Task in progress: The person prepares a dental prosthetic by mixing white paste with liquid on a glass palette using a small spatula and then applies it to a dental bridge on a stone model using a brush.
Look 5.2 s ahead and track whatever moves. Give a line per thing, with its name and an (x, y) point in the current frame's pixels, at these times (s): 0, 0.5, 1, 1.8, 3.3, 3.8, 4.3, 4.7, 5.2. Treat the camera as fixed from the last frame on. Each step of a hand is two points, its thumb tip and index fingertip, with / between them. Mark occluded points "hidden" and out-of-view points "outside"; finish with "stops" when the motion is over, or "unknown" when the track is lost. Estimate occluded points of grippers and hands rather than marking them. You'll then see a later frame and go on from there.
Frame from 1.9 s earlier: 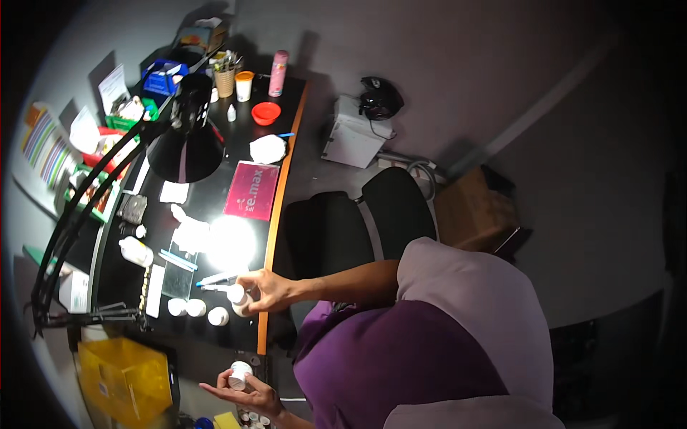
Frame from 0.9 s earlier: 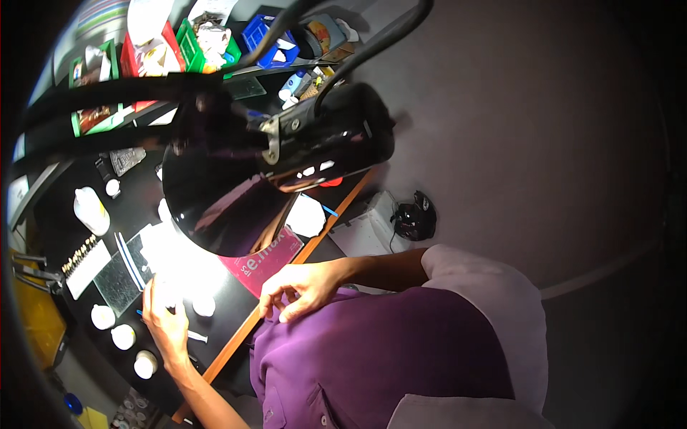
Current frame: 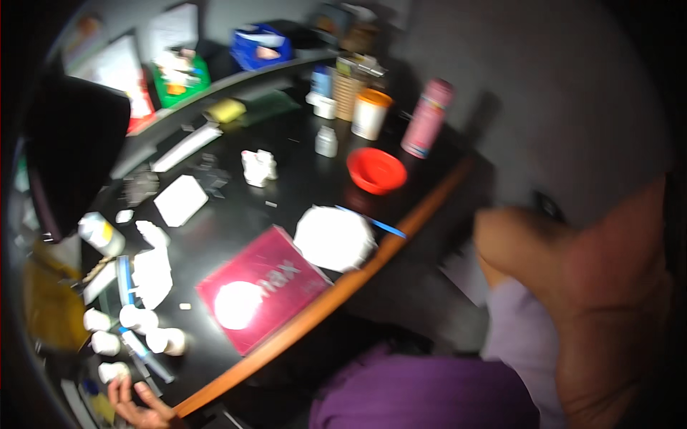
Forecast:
blue spatula: (376, 223) (376, 223) (376, 223) (376, 223) (376, 223) (381, 221) (389, 214) (385, 218) (414, 175)
left hand: (131, 381)/(120, 373) (172, 375)/(146, 366) (164, 388)/(170, 383) (166, 390)/(170, 387) (191, 340)/(154, 317) (187, 346)/(149, 323) (188, 348)/(145, 331) (188, 350)/(146, 330) (193, 350)/(148, 329)

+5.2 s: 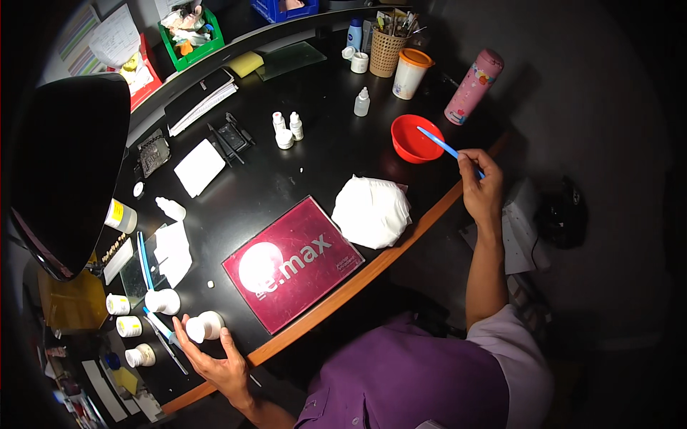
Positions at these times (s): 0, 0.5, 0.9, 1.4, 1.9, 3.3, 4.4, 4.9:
white flip-top jar of pinkish powder: (204, 326) (204, 326) (204, 326) (204, 326) (204, 326) (248, 335) (249, 331) (250, 329)
blue spatula: (449, 150) (445, 152) (406, 210) (421, 208) (411, 242) (312, 289) (290, 307) (290, 306)
left hand: (220, 328)/(174, 314) (214, 357)/(174, 354) (383, 231)/(371, 197) (387, 218)/(378, 204) (234, 336)/(205, 333) (266, 333)/(232, 325) (265, 330)/(233, 320) (268, 326)/(234, 317)
right hand: (463, 151)/(458, 154) (462, 153)/(456, 154) (420, 210)/(413, 210) (432, 212)/(430, 207) (428, 241)/(425, 234) (345, 278)/(319, 283) (276, 301)/(284, 303) (280, 298)/(288, 300)

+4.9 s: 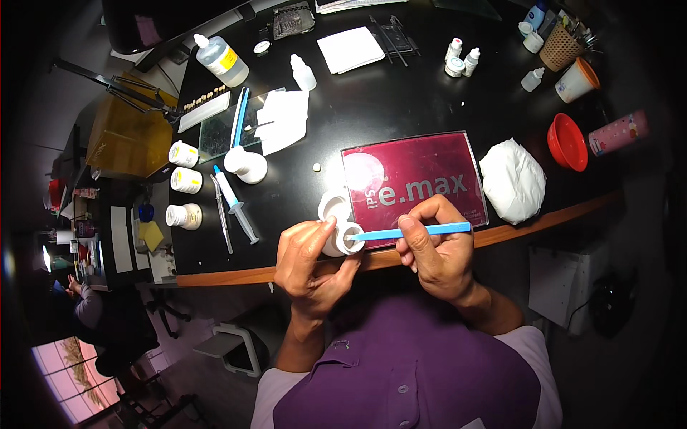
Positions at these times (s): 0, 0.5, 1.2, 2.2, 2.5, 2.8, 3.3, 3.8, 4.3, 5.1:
white flip-top jar of pinkish powder: (343, 236) (329, 236) (321, 238) (336, 244) (329, 240) (320, 236) (325, 230) (343, 117) (343, 108) (343, 108)
blue spatula: (411, 232) (439, 229) (427, 260) (389, 256) (411, 252) (437, 245) (435, 258) (439, 247) (438, 247) (427, 251)
left hand: (356, 240)/(333, 214) (345, 237)/(309, 211) (344, 240)/(288, 204) (353, 245)/(309, 214) (352, 243)/(301, 210) (344, 237)/(288, 209) (336, 233)/(317, 216) (344, 119)/(342, 89) (299, 79)/(284, 60) (517, 83)/(504, 48)
right hand: (402, 218)/(405, 223) (437, 214)/(441, 222) (417, 269)/(425, 255) (371, 246)/(376, 246) (402, 241)/(406, 243) (434, 238)/(439, 238) (427, 264)/(435, 254) (437, 245)/(441, 239) (439, 245)/(440, 238) (424, 250)/(426, 242)

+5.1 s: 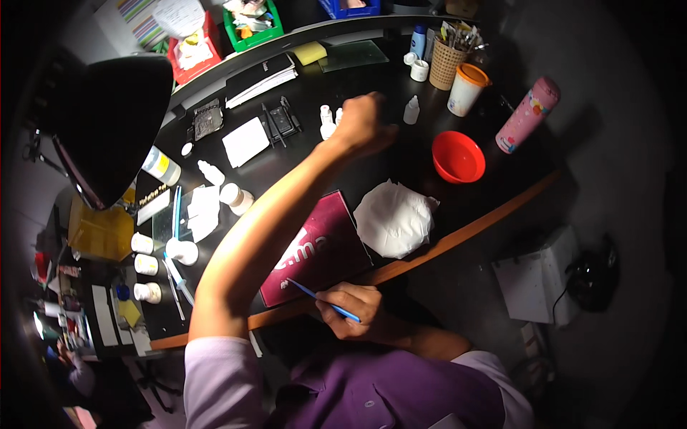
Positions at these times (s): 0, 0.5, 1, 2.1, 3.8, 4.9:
blue spatula: (323, 300) (350, 316) (331, 294) (331, 301) stops
small translucent dropper bottle: (411, 110) (417, 110) (225, 247) (266, 304) (266, 304) (252, 309)
left hand: (395, 124)/(379, 95) (425, 120)/(413, 108) (246, 252)/(223, 222) (276, 303)/(267, 295) (277, 303)/(268, 295) (262, 305)/(253, 292)
right hand: (322, 300)/(319, 293) (327, 303)/(327, 297) (331, 297)/(327, 292) (333, 303)/(330, 294) (336, 301)/(333, 295) (336, 298)/(331, 291)

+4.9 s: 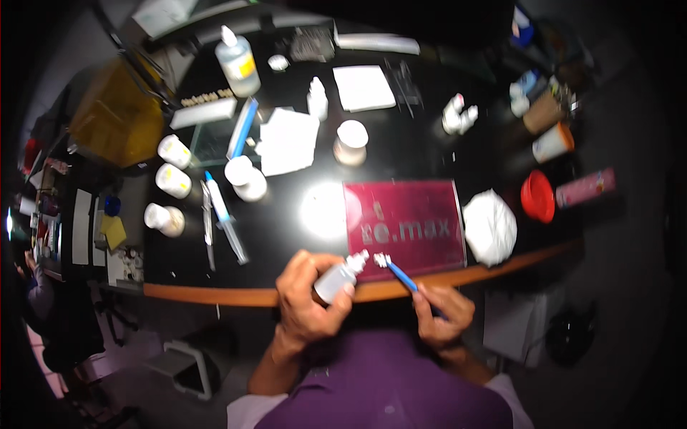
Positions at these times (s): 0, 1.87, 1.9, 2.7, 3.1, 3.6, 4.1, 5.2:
small translucent dropper bottle: (338, 278) (341, 257) (342, 258) (349, 267) stops
left hand: (346, 275)/(336, 256) (347, 260)/(339, 238) (348, 261)/(339, 238) (359, 272)/(348, 251) stops
right hand: (416, 284)/(418, 276) (419, 285)/(418, 267) (418, 285)/(417, 268) (413, 292)/(414, 274) (409, 292)/(405, 275) (405, 290)/(403, 272) (411, 287)/(408, 269) (415, 286)/(411, 269)

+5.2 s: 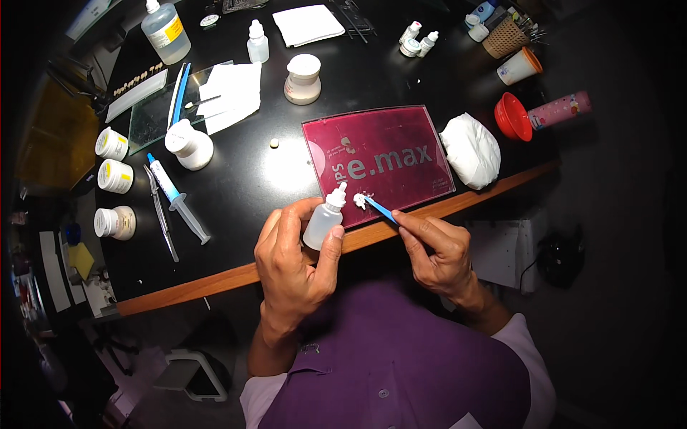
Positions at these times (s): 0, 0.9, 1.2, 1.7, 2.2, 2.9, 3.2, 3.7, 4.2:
right hand: (403, 225)/(395, 208) (396, 227)/(390, 207) (399, 225)/(391, 206) (396, 227)/(387, 206) (394, 223)/(387, 202) (396, 228)/(386, 207) (397, 223)/(391, 205) (404, 220)/(399, 194) (393, 234)/(385, 209)

